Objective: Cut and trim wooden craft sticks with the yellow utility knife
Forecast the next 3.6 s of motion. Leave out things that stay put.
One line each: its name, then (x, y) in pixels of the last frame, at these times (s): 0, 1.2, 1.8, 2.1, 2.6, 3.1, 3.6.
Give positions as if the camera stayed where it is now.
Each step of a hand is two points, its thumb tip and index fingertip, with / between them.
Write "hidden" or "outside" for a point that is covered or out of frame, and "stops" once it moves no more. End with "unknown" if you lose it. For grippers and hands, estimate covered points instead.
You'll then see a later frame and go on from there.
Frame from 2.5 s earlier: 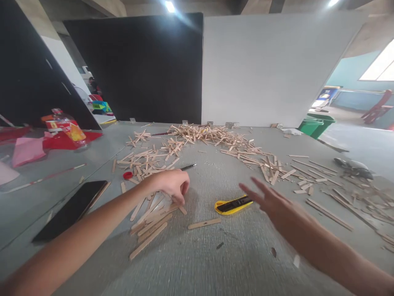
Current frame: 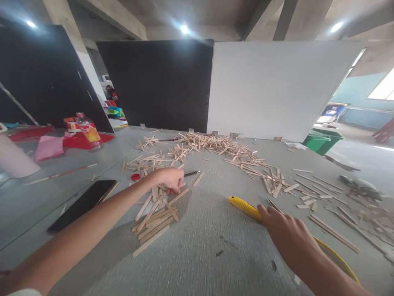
yellow utility knife: (246, 209) (244, 207) (256, 204) (248, 212) (250, 207) stops
wooden craft stick: (179, 197) (178, 196) (184, 204) (187, 209) (205, 226) stops
left hand: (182, 194)/(180, 192) (184, 189)/(183, 185) (190, 201)/(186, 199) (196, 204)/(193, 199) (199, 178)/(193, 183) (183, 176)/(182, 172) (184, 178)/(183, 173)
right hand: (282, 232)/(260, 214) (268, 224)/(266, 222) (282, 216)/(275, 220) (275, 219)/(269, 229) (278, 220)/(270, 225) (277, 220)/(268, 220) (277, 219)/(269, 222)

